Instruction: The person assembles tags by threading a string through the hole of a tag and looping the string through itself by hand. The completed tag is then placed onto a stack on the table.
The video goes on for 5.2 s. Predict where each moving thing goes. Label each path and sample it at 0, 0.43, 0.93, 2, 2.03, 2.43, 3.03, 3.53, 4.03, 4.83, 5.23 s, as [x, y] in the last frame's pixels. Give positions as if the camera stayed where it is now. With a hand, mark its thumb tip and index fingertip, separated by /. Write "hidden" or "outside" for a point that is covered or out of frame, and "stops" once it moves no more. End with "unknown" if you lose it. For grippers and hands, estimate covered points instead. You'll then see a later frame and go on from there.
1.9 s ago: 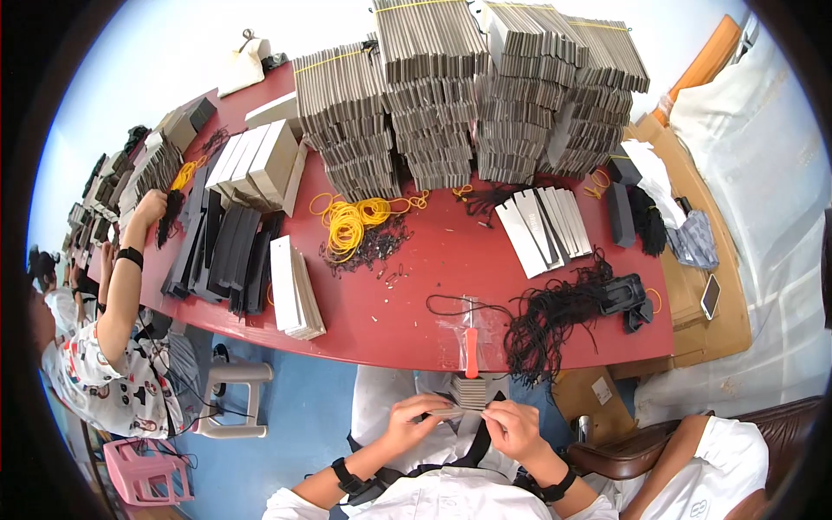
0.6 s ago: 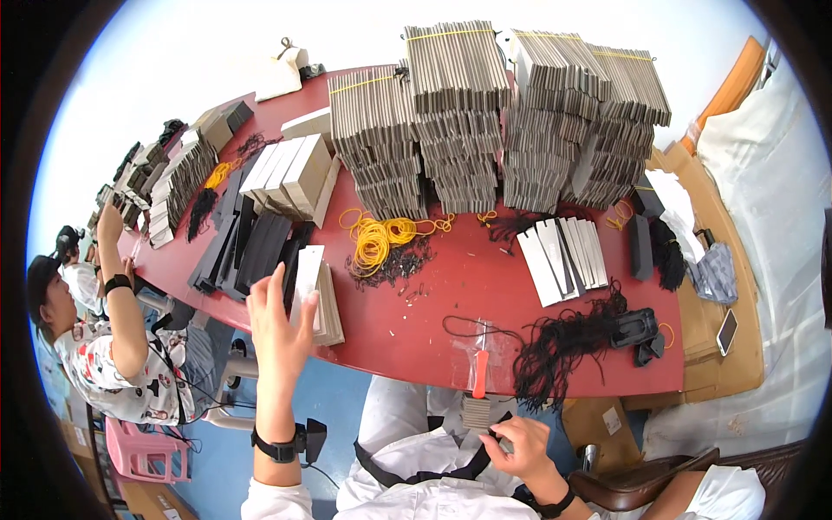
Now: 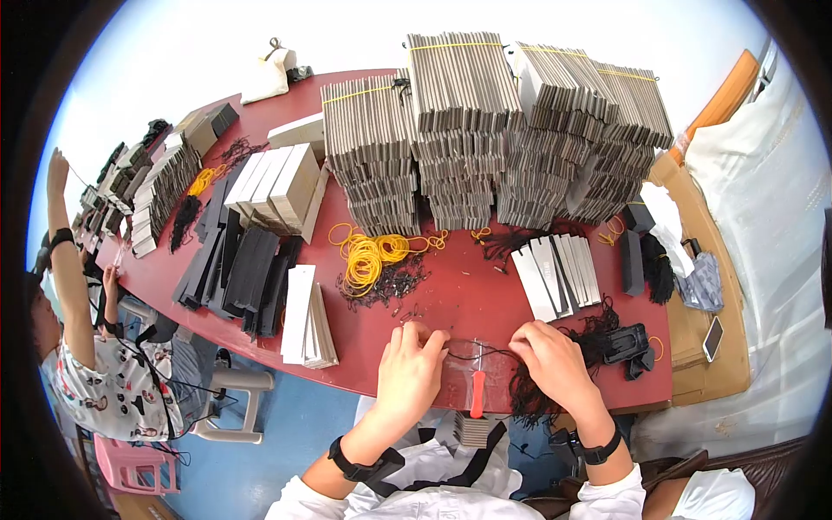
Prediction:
white paper tag: hidden hidden hidden hidden hidden hidden hidden hidden hidden [465, 451] [461, 469]
black string loop: [478, 352] [458, 347] [491, 433] [492, 444] [492, 444] [487, 442] [477, 445] [479, 450] [476, 448] [472, 464] [455, 466]
left hand: [440, 354]/[440, 337] [418, 350]/[412, 348] [440, 434]/[440, 424] [457, 449]/[458, 444] [457, 449]/[458, 444] [455, 449]/[454, 445] [443, 454]/[466, 447] [453, 447]/[463, 447] [455, 453]/[461, 448] [453, 461]/[452, 458] [449, 476]/[451, 473]
right hand: [514, 352]/[522, 346] [505, 346]/[509, 348] [539, 437]/[533, 429] [526, 443]/[523, 440] [526, 443]/[523, 439] [520, 440]/[520, 437] [498, 443]/[493, 445] [496, 464]/[493, 466] [490, 456]/[489, 459] [498, 473]/[491, 469] [463, 468]/[467, 462]

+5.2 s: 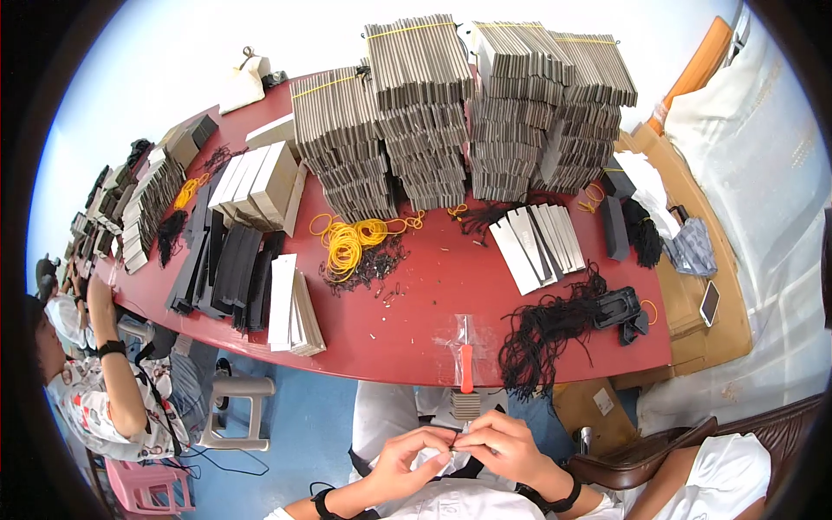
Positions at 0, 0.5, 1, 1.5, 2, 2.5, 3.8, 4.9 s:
white paper tag: [458, 446] [458, 469] [439, 449] [513, 296] [503, 244] stops
black string loop: [454, 446] [427, 427] [394, 401] [461, 265] [493, 213] hidden hidden hidden
black string loop: hidden hidden hidden hidden hidden hidden [461, 344] [457, 362]
left hand: [448, 456]/[450, 453] [459, 467]/[468, 451] [382, 370]/[367, 366] [420, 297]/[418, 275] [387, 308]/[390, 290] [389, 298]/[385, 294] [449, 349]/[443, 335] [444, 358]/[445, 358]
right hand: [462, 447]/[464, 440] [451, 486]/[434, 450] [434, 468]/[419, 414] [514, 296]/[521, 256] [512, 251]/[521, 223] [465, 328]/[470, 323] [471, 349]/[473, 335] [466, 367]/[467, 359]

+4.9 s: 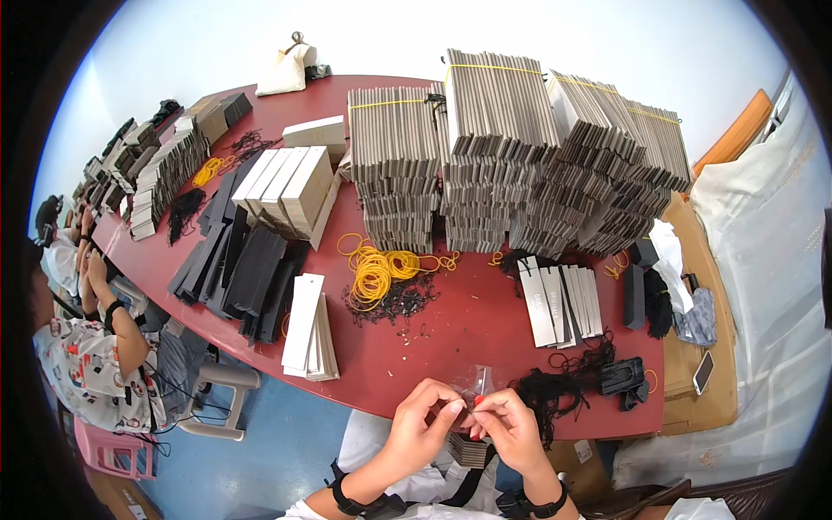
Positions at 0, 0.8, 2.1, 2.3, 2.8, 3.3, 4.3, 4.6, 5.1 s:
black string loop: [469, 409] [426, 399] [442, 382] [448, 384] [443, 422] [449, 425] [462, 432] [463, 439] [471, 435]
left hand: [458, 405]/[458, 404] [392, 371]/[391, 367] [447, 417]/[454, 421] [440, 409]/[450, 413] [423, 398]/[427, 397] [461, 452]/[467, 442] [456, 436]/[459, 432] [459, 442]/[460, 439] [463, 443]/[464, 435]
right hand: [478, 416]/[479, 408] [483, 457]/[467, 450] [473, 394]/[488, 388] [469, 411]/[482, 404] [463, 469]/[464, 458] [454, 433]/[445, 410] [462, 438]/[467, 427] [469, 438]/[467, 431] [471, 436]/[474, 428]

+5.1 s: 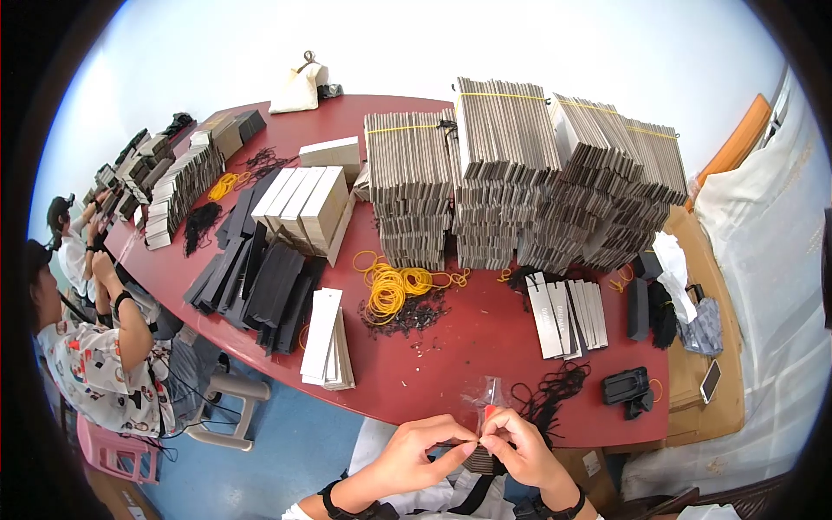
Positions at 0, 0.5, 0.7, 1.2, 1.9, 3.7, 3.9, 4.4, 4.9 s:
black string loop: [478, 442] [464, 433] [463, 435] [456, 440] [457, 441] [457, 430] [457, 430] [470, 429] [473, 432]
left hand: [471, 449]/[472, 442] [451, 435]/[456, 440] [460, 434]/[465, 426] [465, 453]/[464, 448] [457, 447]/[464, 445] [464, 434]/[468, 432] [463, 433]/[466, 430] [463, 434]/[467, 426] [467, 431]/[472, 422]

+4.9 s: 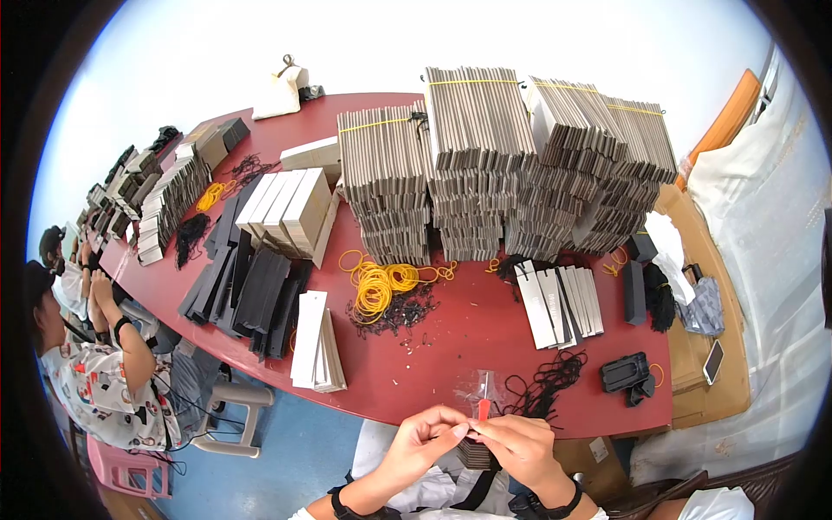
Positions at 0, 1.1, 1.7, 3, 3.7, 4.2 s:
black string loop: [468, 428] [480, 469] [485, 454] [500, 464] [481, 470] [478, 477]
left hand: [462, 426]/[467, 417] [460, 470]/[466, 454] [445, 450]/[452, 430] [457, 470]/[458, 467] [462, 474]/[466, 471] [460, 480]/[464, 475]
right hand: [476, 436]/[476, 423] [497, 473]/[494, 469] [525, 460]/[523, 456] [528, 466]/[526, 464] [494, 476]/[491, 474] [492, 477]/[489, 474]

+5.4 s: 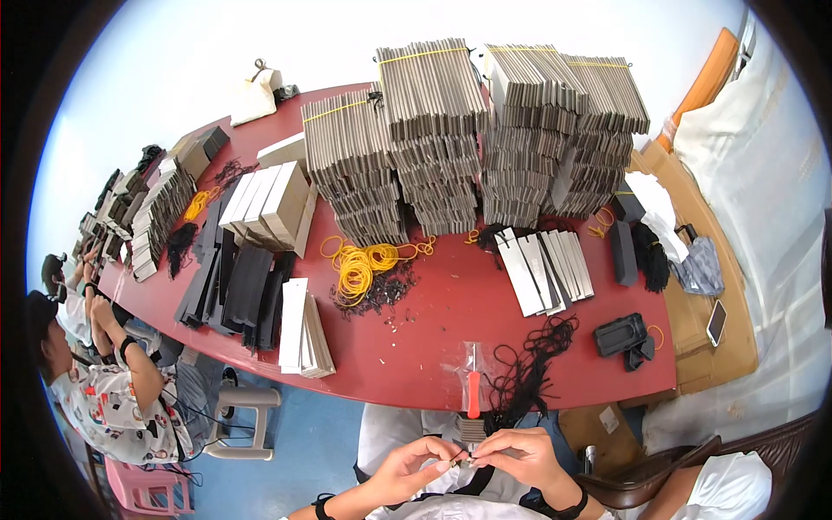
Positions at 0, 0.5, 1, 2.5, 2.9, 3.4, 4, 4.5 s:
white paper tag: [464, 461] [469, 455] [451, 454] [520, 289] [515, 285] stops
black string loop: [468, 458] [462, 451] [446, 445] [473, 260] [465, 260] stops
bundle of black strings: [528, 373] [528, 373] [528, 373] [528, 373] [528, 373] [539, 370] [546, 370] [562, 331]
left hand: [446, 468]/[452, 464] [452, 462]/[456, 456] [438, 442]/[450, 425] [432, 345]/[433, 324] [438, 368]/[441, 353] [406, 361]/[413, 351] stops
right hand: [478, 463]/[477, 456] [462, 459]/[465, 441] [439, 470]/[440, 440] [515, 285]/[531, 276] [515, 312]/[523, 288] [546, 357]/[545, 342] [541, 391]/[538, 375] [594, 316]/[598, 303]

